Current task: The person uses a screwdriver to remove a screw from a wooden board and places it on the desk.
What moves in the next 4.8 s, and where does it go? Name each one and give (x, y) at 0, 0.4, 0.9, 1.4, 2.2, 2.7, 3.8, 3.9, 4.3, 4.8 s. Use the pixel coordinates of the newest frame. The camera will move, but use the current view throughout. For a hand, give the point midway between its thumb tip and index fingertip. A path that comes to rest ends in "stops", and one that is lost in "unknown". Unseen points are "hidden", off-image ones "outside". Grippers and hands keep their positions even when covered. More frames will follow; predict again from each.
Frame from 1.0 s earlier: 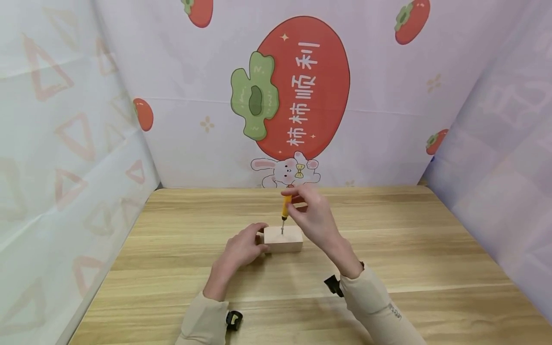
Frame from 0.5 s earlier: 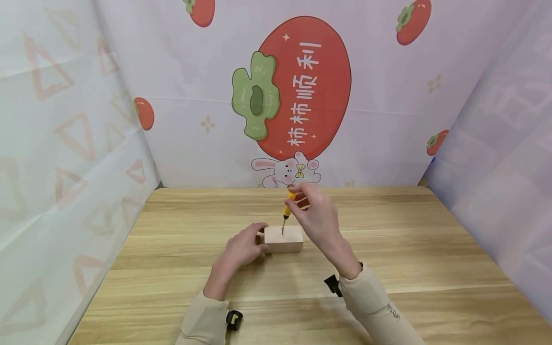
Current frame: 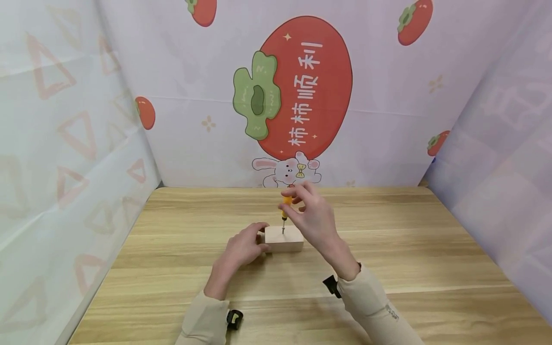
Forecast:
small yellow-handled screwdriver: (285, 210) (286, 210) (287, 209) (287, 211) (288, 210) (290, 210) (302, 209) (304, 210) (320, 213) (325, 219)
left hand: (269, 238) (270, 238) (270, 238) (270, 238) (270, 238) (270, 239) (270, 238) (272, 235) (285, 231) (285, 231)
right hand: (282, 202) (283, 201) (285, 201) (285, 202) (289, 200) (291, 200) (304, 200) (307, 201) (322, 207) (330, 220)

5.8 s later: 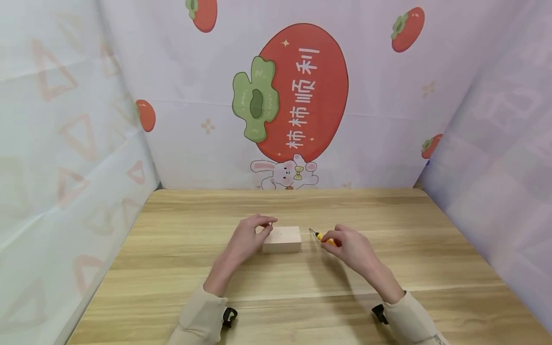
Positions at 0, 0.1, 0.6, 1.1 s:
left hand: (274, 225) (271, 225) (270, 232) (265, 242)

